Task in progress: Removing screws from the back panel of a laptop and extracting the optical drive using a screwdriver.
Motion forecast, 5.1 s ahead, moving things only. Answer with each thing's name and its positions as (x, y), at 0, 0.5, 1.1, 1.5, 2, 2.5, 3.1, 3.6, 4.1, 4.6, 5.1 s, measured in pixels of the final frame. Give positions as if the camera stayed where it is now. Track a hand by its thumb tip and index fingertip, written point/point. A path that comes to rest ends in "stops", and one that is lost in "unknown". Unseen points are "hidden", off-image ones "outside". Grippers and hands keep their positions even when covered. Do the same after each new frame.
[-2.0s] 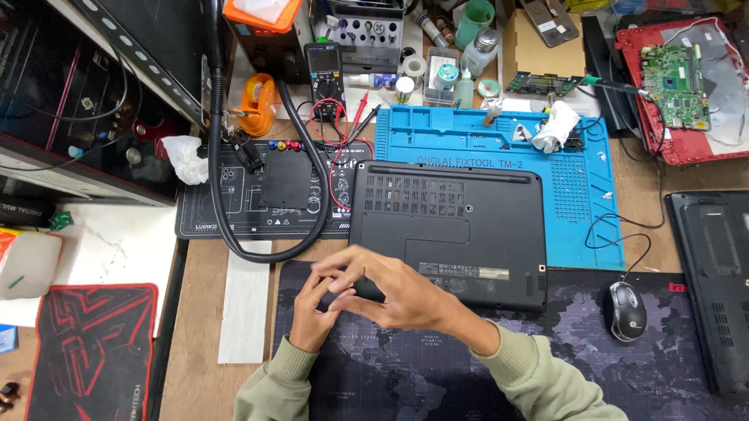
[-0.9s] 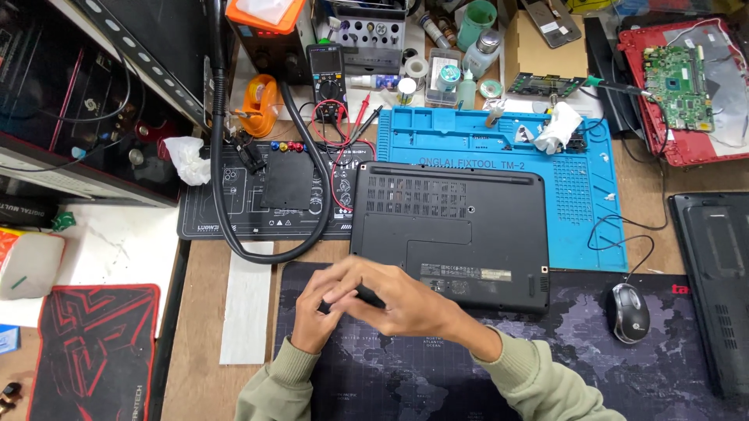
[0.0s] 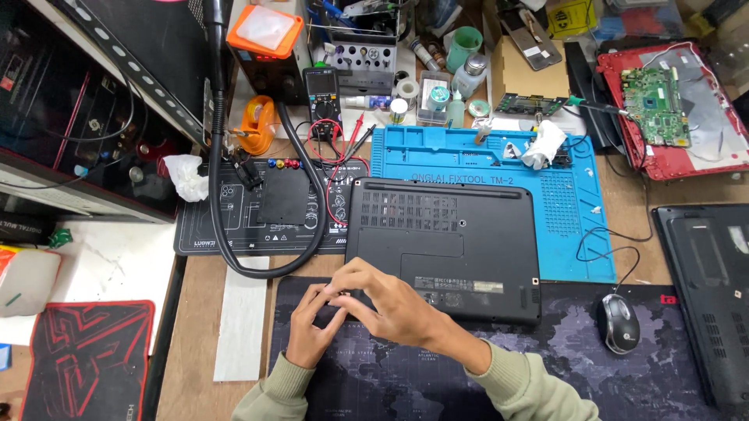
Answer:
dark precision screwdriver: (336, 292) (420, 239) (470, 221) (473, 221) (477, 220) (430, 148) (361, 147) (344, 148) (334, 141) (341, 142) (343, 143)
left hand: (345, 305)/(345, 295) (340, 297)/(345, 287) (397, 155)/(396, 152) (396, 151)/(402, 147) (372, 168)/(380, 155) (353, 193)/(351, 166) (351, 190)/(352, 168) (349, 188)/(352, 174) stops
right hand: (335, 304)/(331, 287) (426, 230)/(451, 198) (487, 202)/(516, 184) (488, 202)/(515, 182) (488, 201)/(498, 182) (431, 144)/(461, 122) (360, 147)/(366, 127) (340, 144)/(339, 130) (326, 136)/(322, 122) (334, 138)/(337, 125) (334, 139)/(342, 122)

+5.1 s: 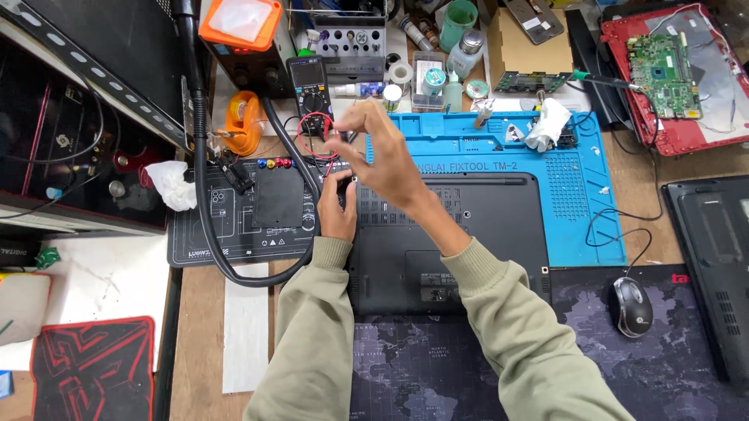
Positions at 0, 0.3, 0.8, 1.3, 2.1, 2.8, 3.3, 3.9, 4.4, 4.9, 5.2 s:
dark precision screwdriver: (342, 147) (340, 148) (340, 145) (346, 148) (346, 148) (348, 146) (346, 145) (351, 143) (350, 145) (347, 144) (368, 138)
right hand: (331, 144)/(339, 126) (329, 149)/(336, 131) (334, 144)/(336, 123) (342, 142)/(340, 128) (335, 140)/(336, 125) (334, 150)/(338, 128) (335, 148)/(339, 123) (342, 146)/(350, 124) (343, 151)/(348, 126) (342, 153)/(346, 120) (368, 134)/(381, 106)

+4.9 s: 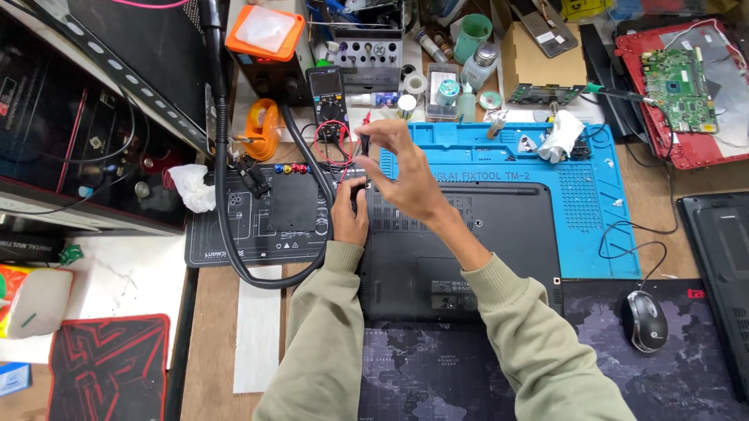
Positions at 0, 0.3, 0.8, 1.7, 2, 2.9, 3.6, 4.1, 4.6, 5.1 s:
black laptop with vent grid: (459, 253) (459, 253) (459, 253) (459, 253) (459, 252) (445, 256) stops
dark precision screwdriver: (364, 150) (384, 144) (486, 195) (509, 217) (546, 213) (539, 210) (512, 196) (487, 207) (486, 202) (493, 201)
left hand: (359, 190)/(364, 180) (365, 188)/(364, 178) (376, 188)/(368, 193) (415, 158)/(400, 156) (381, 227)/(371, 212) (364, 284)/(369, 274) (442, 209)/(463, 200) (458, 224)/(461, 220) stops
right hand: (358, 159)/(364, 127) (385, 141)/(398, 114) (487, 154)/(501, 138) (509, 184)/(513, 167) (556, 209)/(544, 194) (524, 208)/(533, 226) (513, 190)/(540, 165) (484, 200)/(505, 188) (482, 196)/(494, 190) (492, 195)/(502, 184)

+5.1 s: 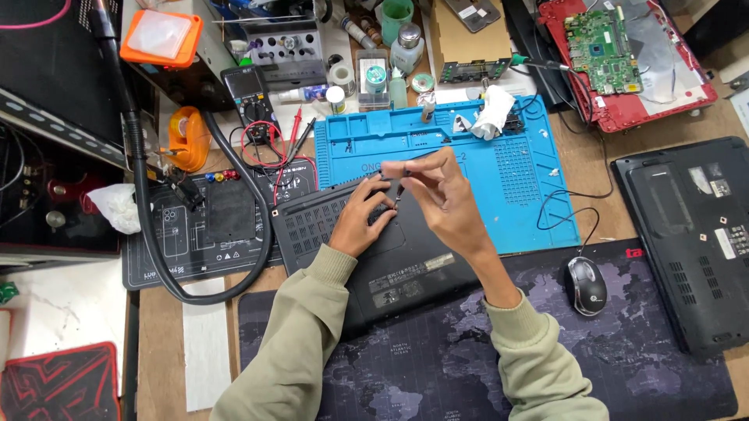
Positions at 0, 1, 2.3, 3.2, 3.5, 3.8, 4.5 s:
dark precision screwdriver: (400, 188) (401, 191) (401, 188) (388, 182) stops
left hand: (396, 210)/(392, 208) (294, 186)/(304, 167) (395, 211)/(393, 207) (396, 198)/(400, 203) stops
right hand: (399, 182)/(405, 170) (396, 183)/(415, 169) (394, 192)/(405, 178) (512, 259)/(526, 238) (573, 293)/(588, 270) (574, 290)/(588, 271) (544, 265)/(585, 239)

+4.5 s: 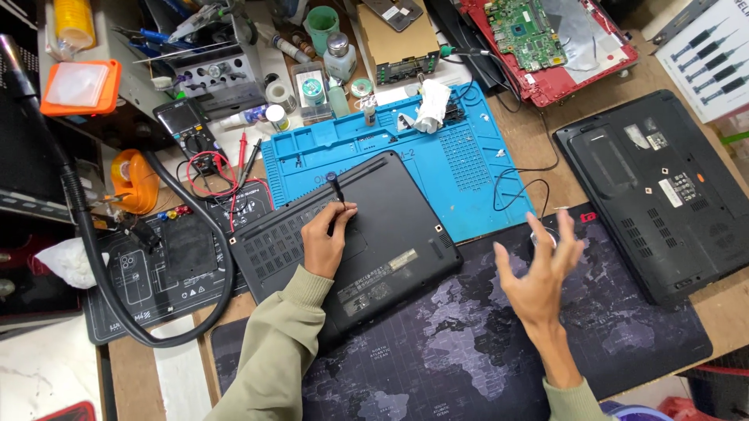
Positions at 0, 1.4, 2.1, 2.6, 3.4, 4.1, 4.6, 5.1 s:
dark precision screwdriver: (338, 193) (342, 188) (373, 167) (371, 168) (406, 146) (507, 223) (501, 248) (494, 250)
left hand: (348, 207)/(352, 211) (364, 217)/(347, 208) (327, 204)/(337, 200) (349, 214)/(346, 204) (305, 153)/(290, 158) (439, 254)/(440, 227) (462, 267)/(457, 242) (461, 263)/(458, 256)
right hand: (498, 246)/(529, 214) (343, 182)/(328, 165) (381, 148)/(381, 129) (376, 153)/(377, 134) (425, 125)/(431, 110) (513, 220)/(556, 204) (502, 252)/(533, 238) (478, 250)/(508, 247)

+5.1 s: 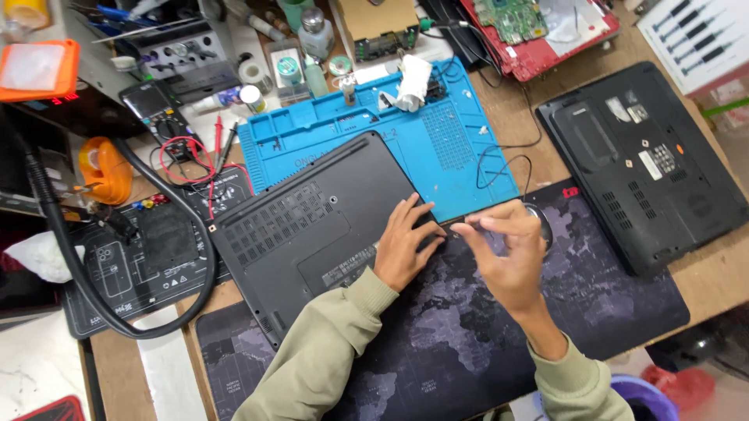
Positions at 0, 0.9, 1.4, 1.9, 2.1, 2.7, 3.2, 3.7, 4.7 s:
dark precision screwdriver: (474, 225) (467, 223) (463, 226) (467, 224) (460, 221) (465, 227) (464, 222) (468, 217) (380, 203)
left hand: (445, 241)/(442, 234) (445, 242)/(440, 235) (442, 242)/(442, 237) (444, 244)/(439, 235) (444, 244)/(439, 234) (444, 243)/(439, 236) (445, 243)/(440, 235) (437, 235)/(435, 235) (276, 145)/(270, 146)
right hand: (458, 225)/(487, 221) (469, 237)/(489, 226) (474, 237)/(487, 221) (468, 233)/(490, 221) (463, 234)/(475, 223) (464, 238)/(483, 225) (460, 236)/(482, 212) (481, 220)/(511, 207) (368, 172)/(368, 149)

